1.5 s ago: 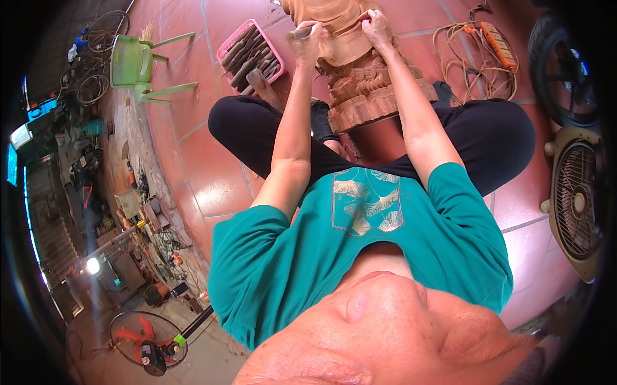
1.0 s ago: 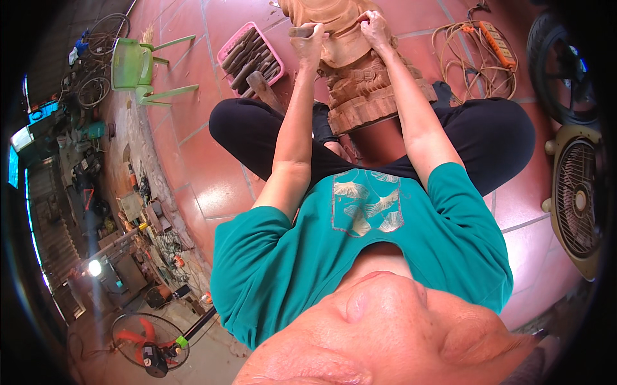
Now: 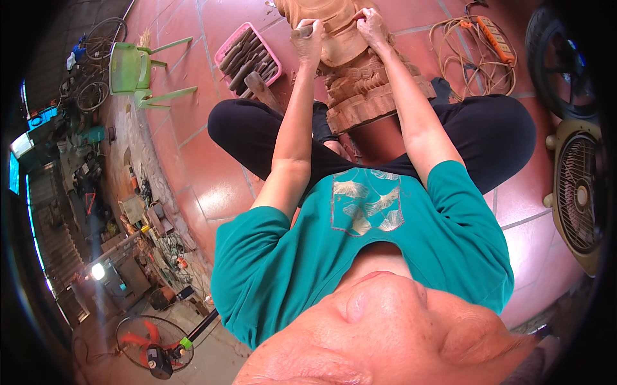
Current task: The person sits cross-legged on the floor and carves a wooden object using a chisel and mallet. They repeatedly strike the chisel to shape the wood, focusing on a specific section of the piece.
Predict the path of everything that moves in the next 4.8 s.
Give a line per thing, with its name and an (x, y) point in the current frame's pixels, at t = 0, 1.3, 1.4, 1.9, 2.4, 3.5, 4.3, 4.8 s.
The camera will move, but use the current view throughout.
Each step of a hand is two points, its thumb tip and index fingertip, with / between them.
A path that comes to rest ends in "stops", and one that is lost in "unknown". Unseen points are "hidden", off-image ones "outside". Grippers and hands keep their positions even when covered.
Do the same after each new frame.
wood-handled carving chisel: (308, 32) (307, 30) (313, 28) (290, 27) (280, 33) (290, 40) (294, 39) (290, 35)
left hand: (317, 22)/(319, 23) (320, 21)/(321, 22) (326, 21)/(325, 24) (303, 18)/(306, 24) (295, 29)/(294, 28) (299, 34)/(301, 38) (302, 33)/(300, 34) (299, 29)/(301, 33)

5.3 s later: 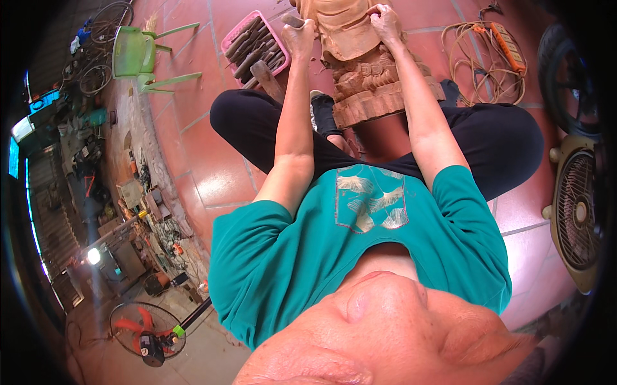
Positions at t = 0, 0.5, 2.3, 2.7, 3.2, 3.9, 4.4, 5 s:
wood-handled carving chisel: (299, 25) (300, 24) (311, 29) (310, 26) (308, 26) (299, 23) (302, 25) (306, 25)

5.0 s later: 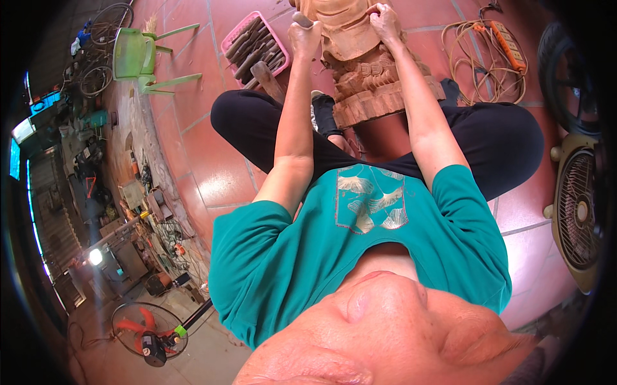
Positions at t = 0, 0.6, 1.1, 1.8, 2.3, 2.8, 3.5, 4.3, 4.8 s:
wood-handled carving chisel: (306, 24) (300, 28) (291, 25) (296, 24) (297, 22) (302, 19) (300, 24) stops
left hand: (314, 23)/(317, 30) (308, 18)/(309, 22) (300, 18)/(303, 21) (307, 20)/(311, 25) (311, 21)/(315, 29) (314, 21)/(317, 29) (312, 21)/(312, 28) (319, 21)/(316, 29) (314, 21)/(315, 28)

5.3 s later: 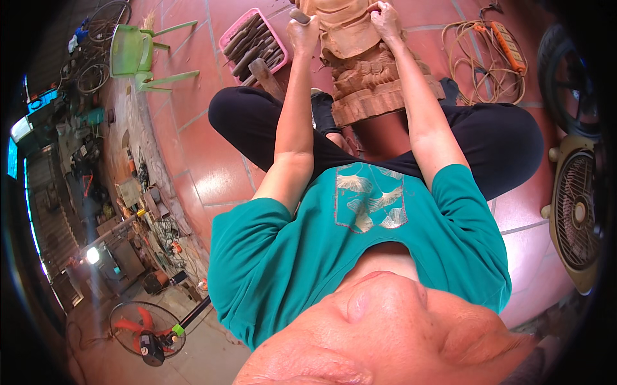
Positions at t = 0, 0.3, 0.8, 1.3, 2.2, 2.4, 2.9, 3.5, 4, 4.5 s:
wood-handled carving chisel: (304, 20) (305, 19) (306, 15) (321, 24) (298, 17) (302, 15) (313, 12) (304, 17) (315, 14) (299, 16)
left hand: (313, 17)/(312, 25) (315, 16)/(317, 26) (321, 13)/(323, 23) (319, 10)/(325, 20) (310, 8)/(315, 13) (312, 9)/(313, 15) (320, 7)/(313, 10) (317, 12)/(314, 18) (323, 16)/(321, 24) (312, 13)/(314, 18)
right hand: (376, 10)/(372, 7) (378, 10)/(374, 8) (379, 10)/(376, 7) (379, 9)/(377, 7) (296, 49)/(297, 21) (301, 48)/(300, 19) (327, 27)/(325, 13) (379, 17)/(378, 15) stops

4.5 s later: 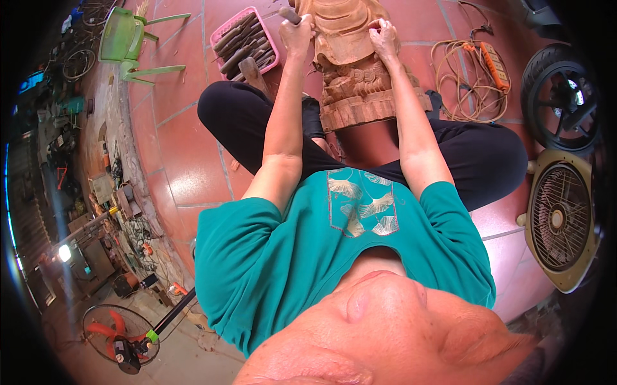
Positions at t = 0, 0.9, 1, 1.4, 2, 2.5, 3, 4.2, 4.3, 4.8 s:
wood-handled carving chisel: (296, 19) (300, 38) (305, 37) (303, 36) (308, 35) (309, 31) (311, 31) (312, 27) (309, 28) (304, 28)
left hand: (309, 17)/(310, 23) (307, 29)/(307, 31) (310, 30)/(310, 32) (310, 29)/(311, 30) (316, 28)/(316, 28) (316, 24)/(317, 27) stops

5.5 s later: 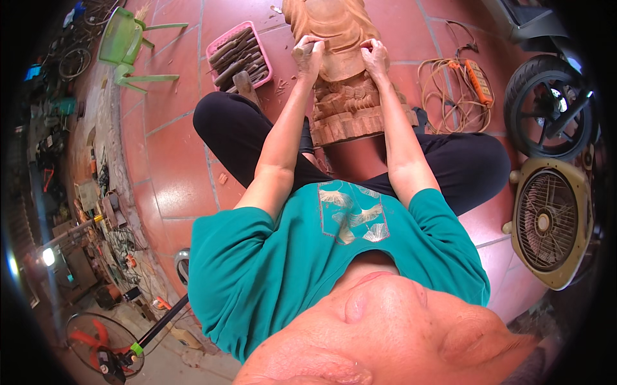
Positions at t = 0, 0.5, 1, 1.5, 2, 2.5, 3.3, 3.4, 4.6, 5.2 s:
left hand: (319, 42)/(321, 42) (321, 40)/(319, 40) (326, 41)/(325, 42) (327, 39)/(325, 41) (328, 38)/(326, 40) (330, 38)/(327, 41) (312, 37)/(312, 37) (312, 38)/(311, 39) (310, 38)/(309, 37) (315, 40)/(315, 40)

